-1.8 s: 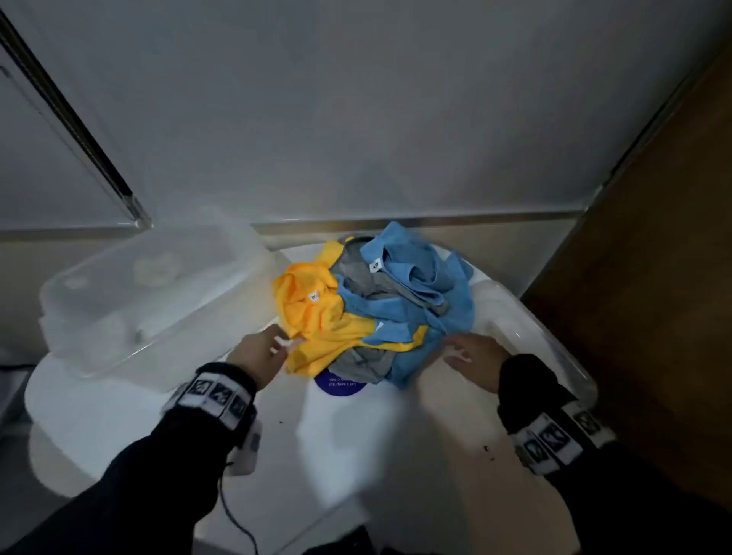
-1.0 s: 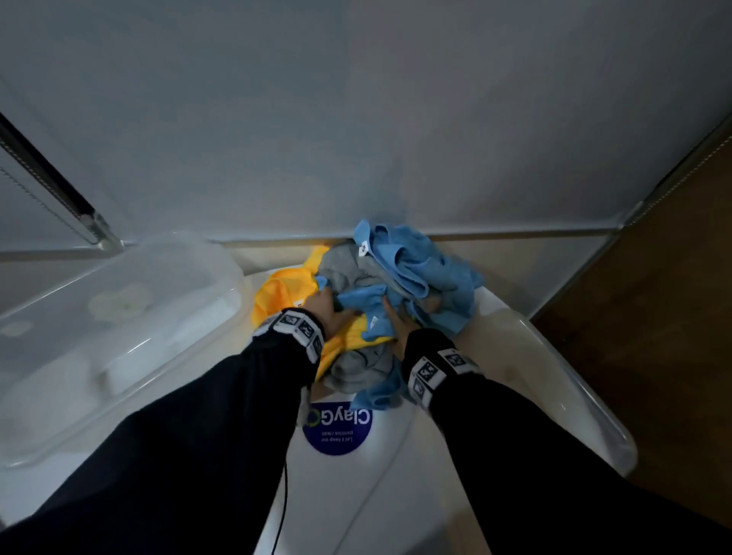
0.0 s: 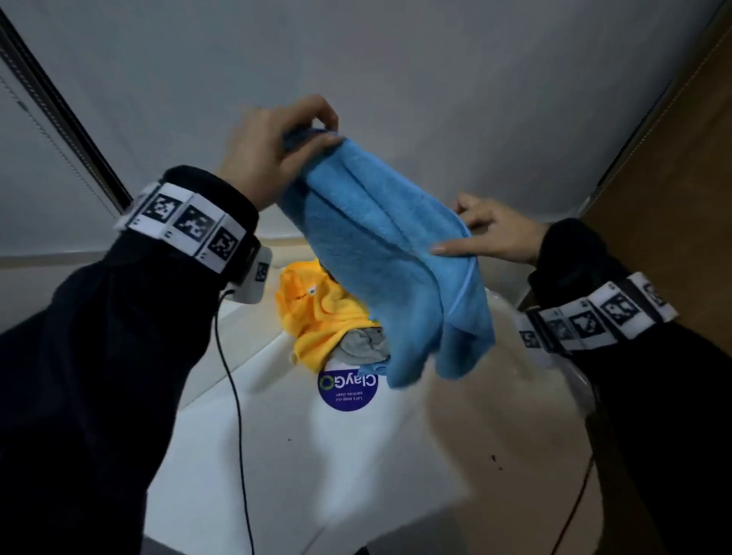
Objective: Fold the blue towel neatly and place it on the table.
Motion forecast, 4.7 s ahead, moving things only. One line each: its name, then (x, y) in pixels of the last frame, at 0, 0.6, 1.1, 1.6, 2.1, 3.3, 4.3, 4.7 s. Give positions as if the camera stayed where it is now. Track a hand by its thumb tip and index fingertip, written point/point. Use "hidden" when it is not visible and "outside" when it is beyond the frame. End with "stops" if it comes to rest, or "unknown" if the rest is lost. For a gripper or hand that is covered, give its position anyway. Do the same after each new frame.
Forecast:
blue towel: (395, 252) (388, 271) (374, 391) (375, 505) (381, 490) (402, 459) (353, 459) (349, 458)
left hand: (343, 133)/(328, 135) (283, 225)/(257, 229) (323, 431)/(322, 427) (281, 516)/(272, 509) (298, 436)/(287, 430) (341, 420)/(339, 421) (330, 454)/(315, 428) (317, 461)/(327, 421)
right hand: (431, 252)/(438, 249) (502, 226)/(498, 223) (453, 428)/(445, 426) (486, 525)/(480, 519) (460, 454)/(464, 453) (471, 445)/(490, 446) (378, 456)/(390, 414) (366, 457)/(383, 406)

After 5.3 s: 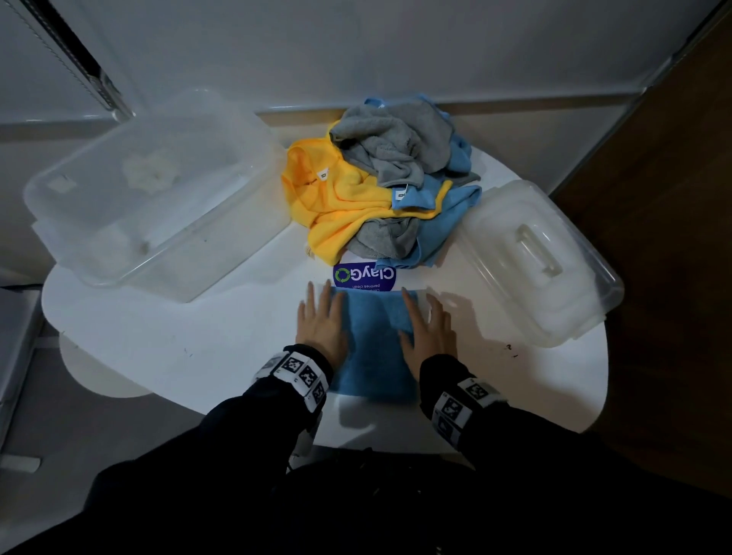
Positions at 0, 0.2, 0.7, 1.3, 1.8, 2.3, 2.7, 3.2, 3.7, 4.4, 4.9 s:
blue towel: (375, 346) (371, 342) (371, 341) (368, 326) (371, 323) (373, 319) (376, 315) (330, 295) (248, 279) (249, 274) (252, 273)
left hand: (347, 331)/(340, 287) (374, 360)/(358, 309) (373, 384)/(377, 327) (365, 363)/(380, 324) (346, 356)/(352, 329) (327, 303)/(325, 317) (330, 296)/(321, 296) (289, 279)/(283, 278) (239, 304)/(222, 290) (274, 302)/(268, 274) (273, 293)/(268, 259)
right hand: (400, 333)/(407, 290) (383, 344)/(389, 308) (396, 372)/(411, 339) (405, 387)/(382, 323) (411, 350)/(400, 343) (407, 297)/(416, 302) (410, 296)/(430, 300) (365, 273)/(378, 274) (281, 276)/(276, 247) (287, 276)/(274, 262) (399, 181)/(390, 162)

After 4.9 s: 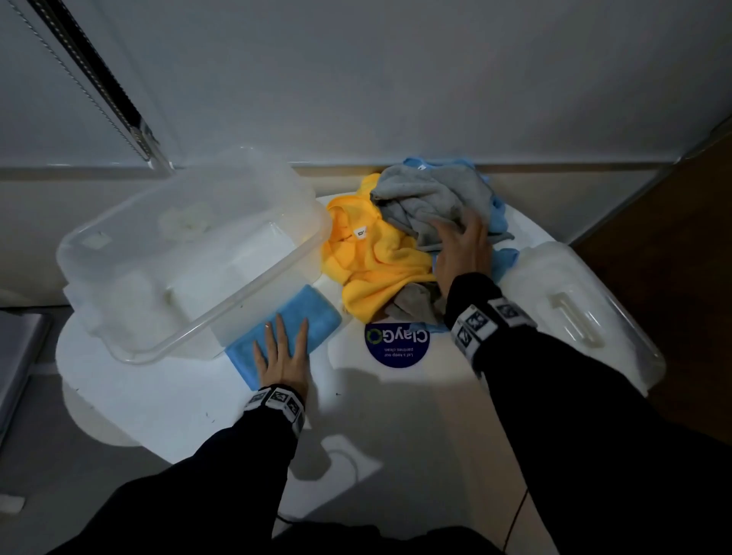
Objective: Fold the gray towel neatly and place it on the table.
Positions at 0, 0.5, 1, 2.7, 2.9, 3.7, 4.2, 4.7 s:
gray towel: (432, 200) (430, 196) (513, 185) (434, 430) (428, 427) (430, 421) (422, 414) (419, 411)
left hand: (302, 353)/(299, 318) (397, 264)/(389, 242) (544, 230)/(532, 185) (346, 466)/(356, 480) (361, 426)/(364, 430) (372, 469)/(376, 430) (327, 391)/(325, 411) (340, 404)/(309, 397)
right hand: (443, 249)/(434, 228) (460, 212)/(465, 210) (675, 54)/(711, 38) unknown

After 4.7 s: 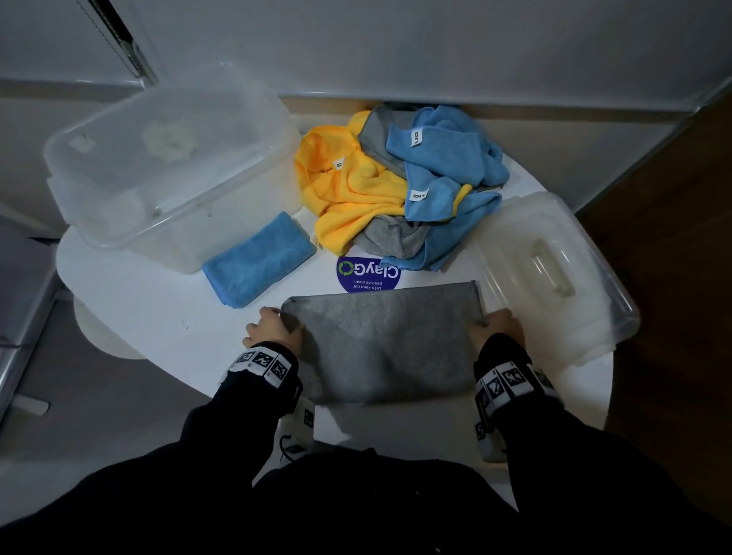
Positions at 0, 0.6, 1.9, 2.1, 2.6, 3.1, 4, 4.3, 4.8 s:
gray towel: (383, 343) (446, 348) (375, 340) (373, 338) (370, 320) (377, 332) (377, 318) (376, 321) (382, 315)
left hand: (304, 324)/(276, 317) (372, 295)/(366, 296) (337, 312)/(323, 294) (350, 316)/(350, 291) (366, 356)/(381, 334) (355, 400)/(368, 327) (365, 311)/(356, 302) (366, 305)/(353, 308) (353, 288)/(343, 296)
right hand: (472, 322)/(491, 321) (506, 356)/(519, 322) (403, 359)/(421, 315) (394, 367)/(418, 325) (419, 336)/(415, 300) (417, 356)/(415, 350) (418, 307)/(412, 291) (399, 318)/(403, 306) (402, 298)/(415, 300)

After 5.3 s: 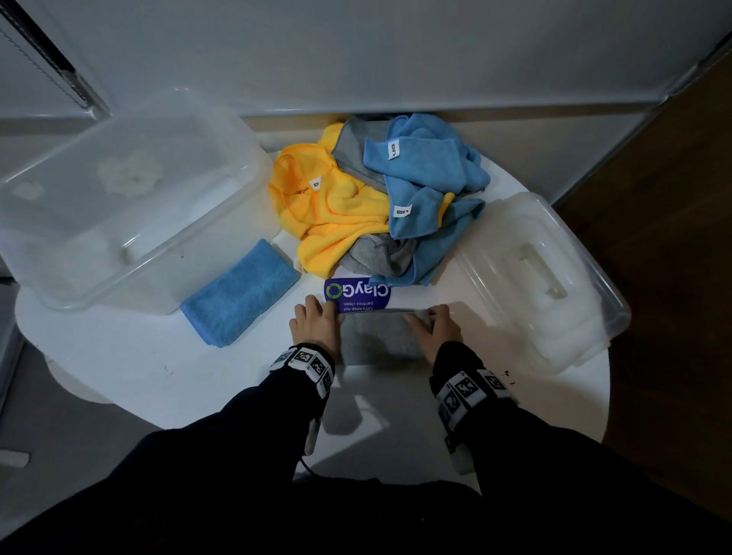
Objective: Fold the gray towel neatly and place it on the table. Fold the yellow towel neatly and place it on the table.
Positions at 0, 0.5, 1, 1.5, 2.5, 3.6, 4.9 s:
gray towel: (381, 336) (321, 341) (239, 368) (207, 365) (151, 372) hidden (213, 487)
yellow towel: (339, 225) (339, 225) (339, 225) (339, 225) (335, 227) (429, 172) (329, 227)
left hand: (343, 315)/(329, 307) (263, 331)/(258, 337) (169, 354)/(161, 361) (140, 338)/(128, 346) (198, 338)/(172, 323) (399, 116)/(372, 161) (355, 119)/(359, 115)
right hand: (407, 318)/(427, 317) (342, 314)/(350, 314) (261, 355)/(275, 340) (245, 397)/(216, 372) (371, 226)/(364, 222) (486, 98)/(510, 80) (692, 93)/(726, 84)

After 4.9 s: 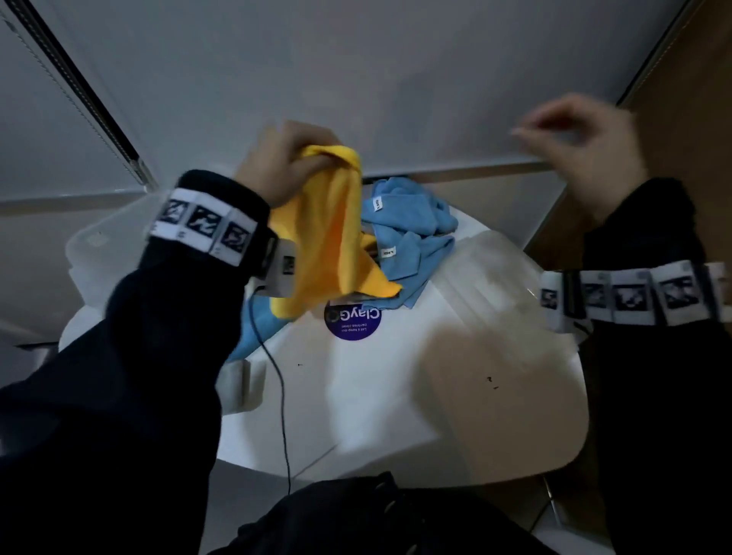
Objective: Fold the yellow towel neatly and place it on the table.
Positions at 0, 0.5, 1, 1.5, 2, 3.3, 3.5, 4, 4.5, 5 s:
yellow towel: (324, 235) (394, 249) (406, 241) (410, 316) (398, 341) (390, 326) (388, 378) (386, 372) (386, 361) (392, 362)
left hand: (336, 158)/(340, 159) (376, 195)/(357, 181) (303, 205)/(291, 201) (297, 221)/(296, 215) (355, 362)/(357, 349) (314, 370)/(298, 368) (298, 408)/(295, 408) (308, 346)/(300, 345) (298, 321)/(294, 319) (320, 337)/(303, 346)
right hand: (512, 128)/(524, 122) (448, 195)/(449, 203) (533, 207)/(521, 195) (539, 263)/(520, 264) (453, 332)/(453, 317) (485, 384)/(477, 376) (501, 435)/(489, 435) (466, 356)/(474, 353) (465, 341)/(475, 344) (458, 368)/(480, 366)

